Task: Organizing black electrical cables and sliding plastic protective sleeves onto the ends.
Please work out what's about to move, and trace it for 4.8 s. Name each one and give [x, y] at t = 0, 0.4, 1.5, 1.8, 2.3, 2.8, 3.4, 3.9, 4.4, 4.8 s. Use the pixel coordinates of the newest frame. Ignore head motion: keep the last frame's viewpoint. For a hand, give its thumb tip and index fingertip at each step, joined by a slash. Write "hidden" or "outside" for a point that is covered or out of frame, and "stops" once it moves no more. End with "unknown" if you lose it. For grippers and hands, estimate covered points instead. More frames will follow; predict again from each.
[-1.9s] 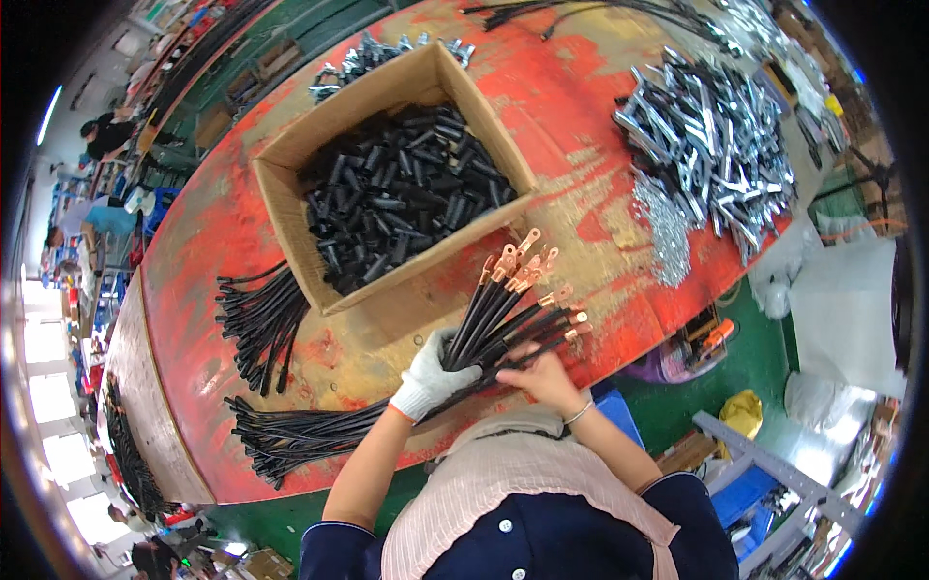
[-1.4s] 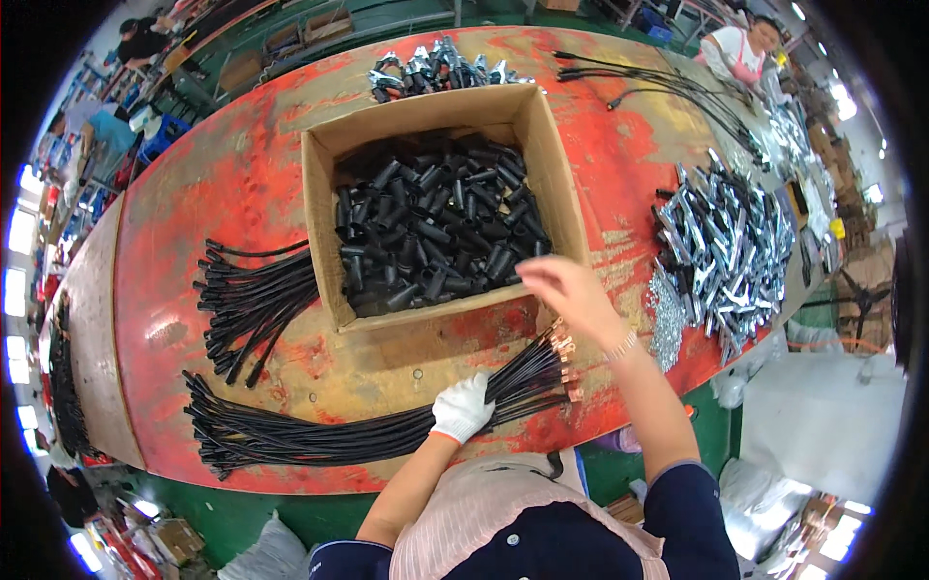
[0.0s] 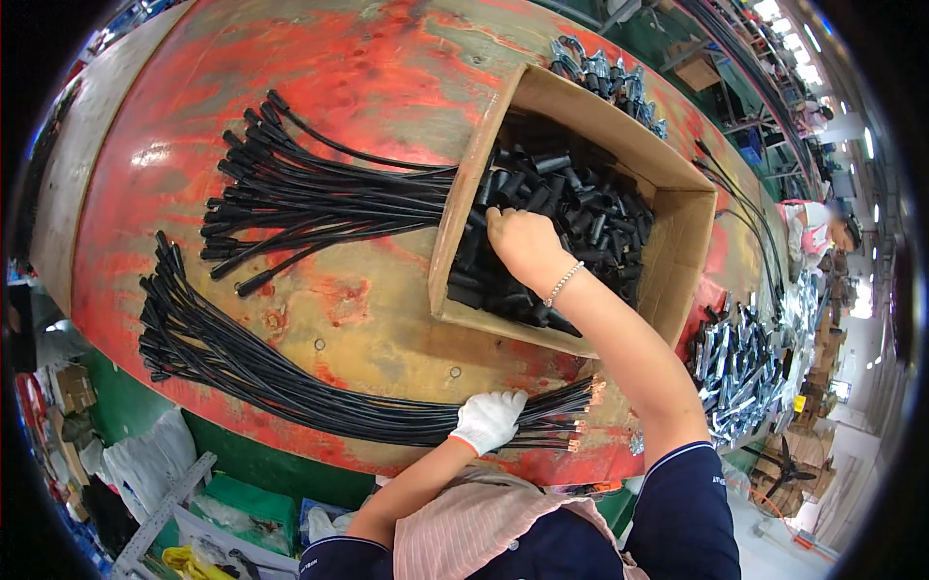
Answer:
bundle of black cables with copper lugs: [370, 418] [374, 417] [372, 420] [373, 420] [373, 420] [373, 420] [396, 421] [455, 436] [448, 450] [455, 457]
handful of black plastic sleeves: hidden [570, 228] [533, 252] [537, 271] [545, 254] [521, 269] [693, 362] [665, 448] [634, 438] [633, 450]
left hand: [515, 420]/[516, 400] [515, 418]/[517, 399] [516, 419]/[516, 399] [517, 420]/[516, 399] [517, 420]/[516, 399] [514, 420]/[516, 398] [518, 420]/[509, 397] [495, 424]/[497, 403] [483, 429]/[483, 406] [492, 435]/[492, 409]
right hand: [502, 239]/[499, 222] [553, 249]/[552, 220] [513, 272]/[520, 247] [530, 279]/[529, 257] [537, 272]/[530, 249] [508, 281]/[509, 257] [669, 359]/[681, 341] [668, 445]/[675, 428] [645, 429]/[643, 417] [639, 443]/[640, 429]

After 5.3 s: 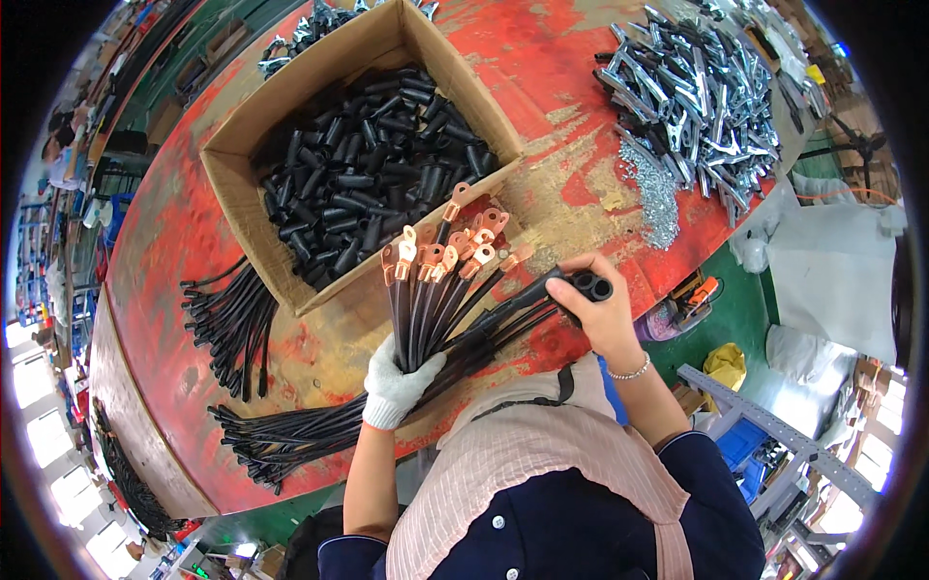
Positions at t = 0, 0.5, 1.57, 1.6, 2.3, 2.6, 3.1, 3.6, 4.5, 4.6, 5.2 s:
bundle of black cables with copper lugs: [415, 397] [416, 391] [423, 396] [423, 396] [417, 392] [422, 394] [424, 389] stops
handful of black plastic sleeves: [575, 287] [527, 328] [577, 267] [573, 270] [554, 298] [587, 255] [596, 253] [600, 255] [595, 270] [592, 271] [508, 328]
right hand: [549, 288]/[559, 272] [517, 348]/[512, 318] [574, 263]/[583, 233] [567, 270]/[578, 238] [535, 306]/[527, 284] [592, 236]/[584, 232] [601, 234]/[597, 227] [588, 241]/[594, 227] [584, 275]/[587, 243] [579, 278]/[582, 247] [494, 347]/[498, 327]

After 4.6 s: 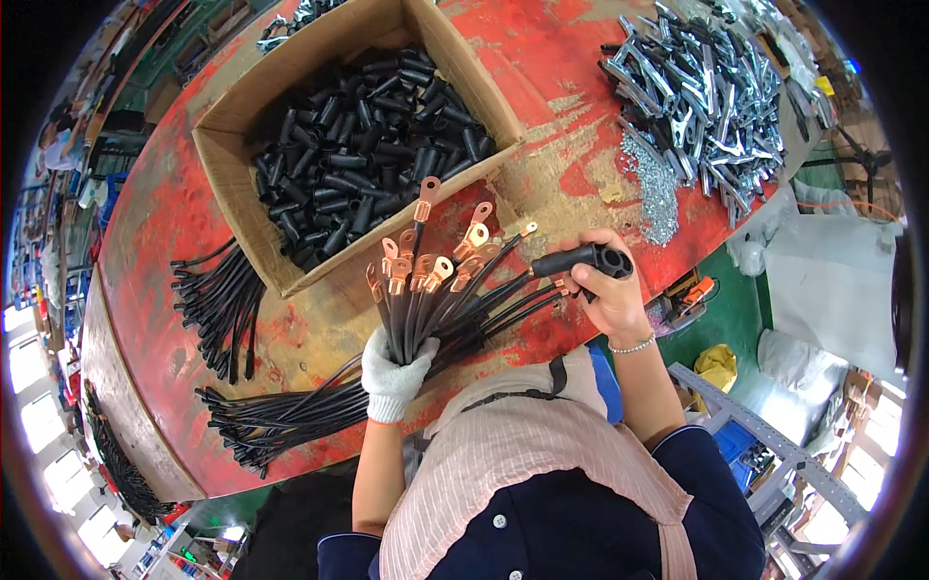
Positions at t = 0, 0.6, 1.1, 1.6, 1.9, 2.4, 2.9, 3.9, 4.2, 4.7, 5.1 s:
handful of black plastic sleeves: [588, 262] [498, 317] [558, 242] [539, 230] [544, 232] [547, 242] [537, 247] [539, 257] [535, 254] [534, 260] [532, 261]
right hand: [573, 268]/[578, 237] [483, 336]/[488, 315] [558, 225]/[547, 201] [546, 208]/[539, 207] [526, 232]/[538, 202] [526, 250]/[540, 215] [517, 259]/[525, 225] [513, 269]/[515, 243] [510, 270]/[511, 251] [506, 279]/[507, 249] [503, 281]/[507, 253]

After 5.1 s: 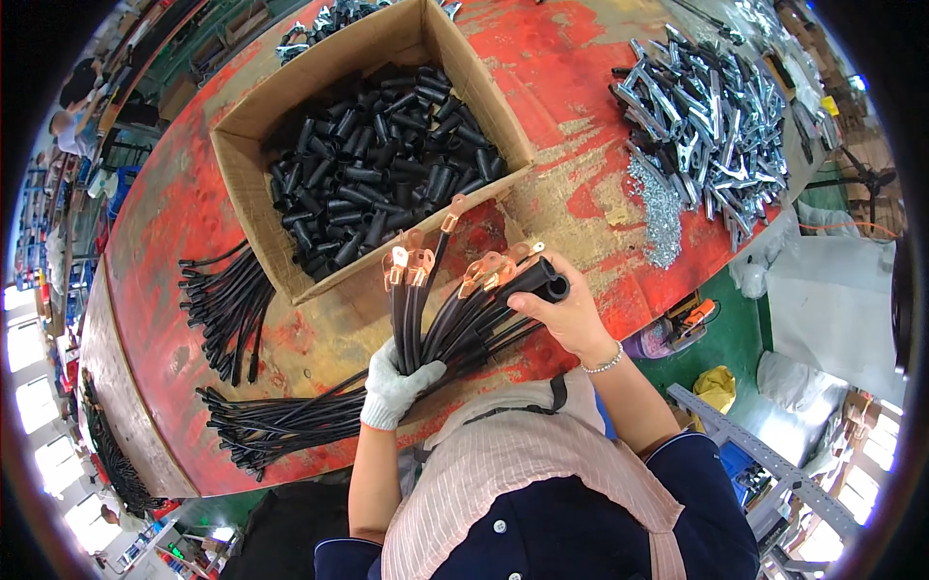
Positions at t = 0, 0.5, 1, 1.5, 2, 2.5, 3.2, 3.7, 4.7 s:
bundle of black cables with copper lugs: [418, 390] [410, 387] [415, 386] [422, 388] [422, 386] [421, 386] [428, 371] [384, 389] [390, 393]
handful of black plastic sleeves: [539, 281] [480, 331] [575, 265] [576, 244] [537, 301] [541, 283] [566, 262] hidden hidden
left hand: [442, 367]/[427, 346] [424, 344]/[411, 327] [424, 351]/[414, 341] [431, 359]/[422, 349] [431, 353]/[422, 341] [427, 352]/[410, 333] [444, 360]/[426, 342] [440, 353]/[422, 339] [489, 354]/[482, 336]
right hand: [511, 300]/[516, 273] [459, 353]/[468, 331] [569, 262]/[557, 245] [582, 234]/[566, 217] [500, 318]/[497, 290] [530, 299]/[527, 273] [574, 265]/[579, 233] [471, 354]/[473, 348] [450, 175]/[448, 143]

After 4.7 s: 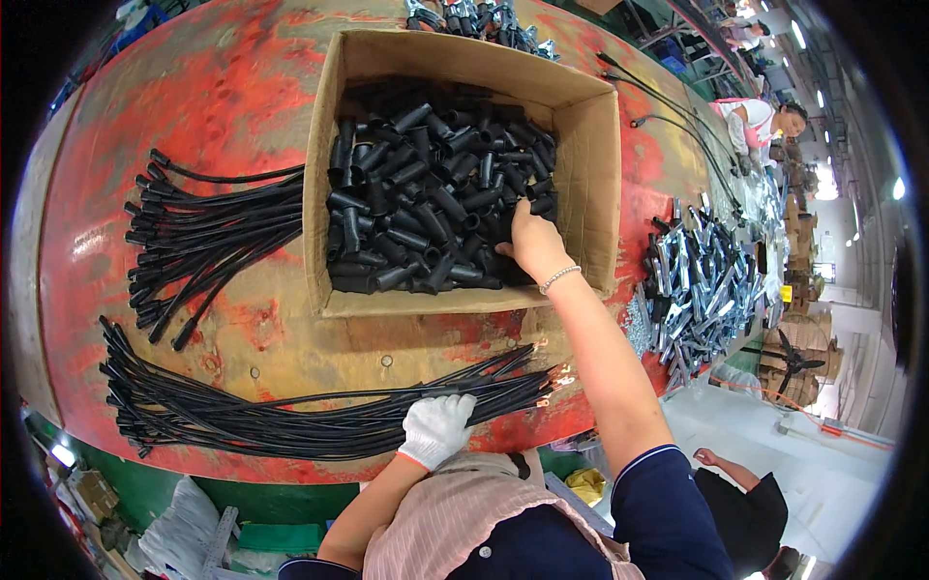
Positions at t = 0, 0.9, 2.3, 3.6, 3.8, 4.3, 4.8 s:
bundle of black cables with copper lugs: [348, 428] [345, 424] [350, 438] [413, 442] stops
handful of black plastic sleeves: hidden [488, 221] [654, 355] [609, 399] [605, 403] [596, 422] [599, 430]
left hand: [468, 423]/[467, 404] [473, 422]/[468, 402] [461, 419]/[449, 393] [438, 436]/[435, 419] [441, 437]/[439, 421] stops
right hand: [508, 244]/[523, 215] [477, 232]/[491, 206] [673, 333]/[655, 305] [620, 389]/[624, 369] [602, 398]/[612, 378] [597, 423]/[598, 401] [594, 433]/[599, 410]

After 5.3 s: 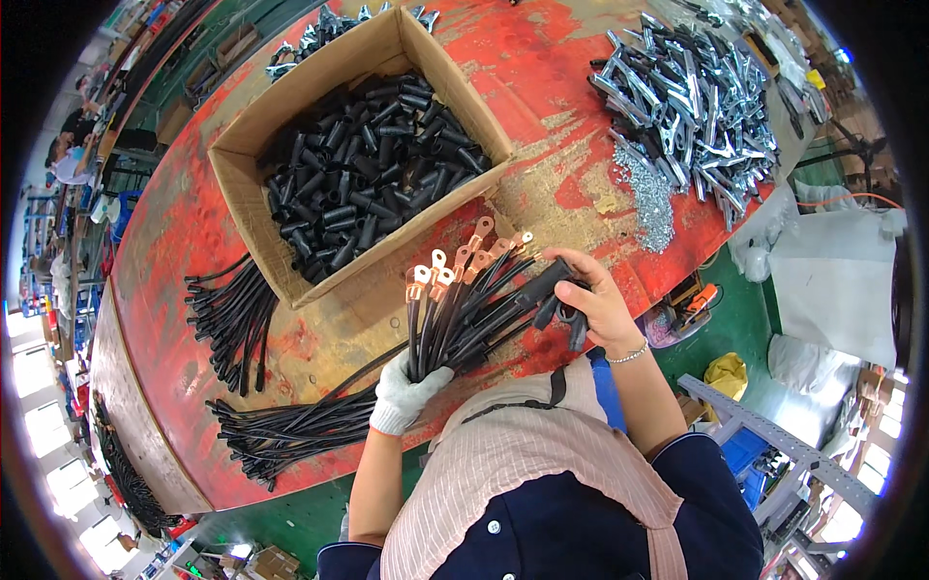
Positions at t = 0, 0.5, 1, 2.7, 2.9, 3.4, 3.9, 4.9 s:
handful of black plastic sleeves: [555, 294] [560, 298] [563, 309] [530, 351] [556, 305] [539, 259] [466, 361] [554, 255]
left hand: [447, 371]/[440, 358] [446, 373]/[441, 359] [446, 376]/[442, 363] [435, 352]/[430, 343] [433, 364]/[428, 350] [442, 377]/[435, 362] [439, 358]/[432, 343] [437, 369]/[432, 353]
right hand: [553, 282]/[548, 261] [555, 296]/[550, 282] [555, 312]/[546, 293] [521, 365]/[519, 345] [533, 289]/[528, 269] [537, 230]/[536, 223] [471, 376]/[476, 351] [555, 216]/[563, 203]

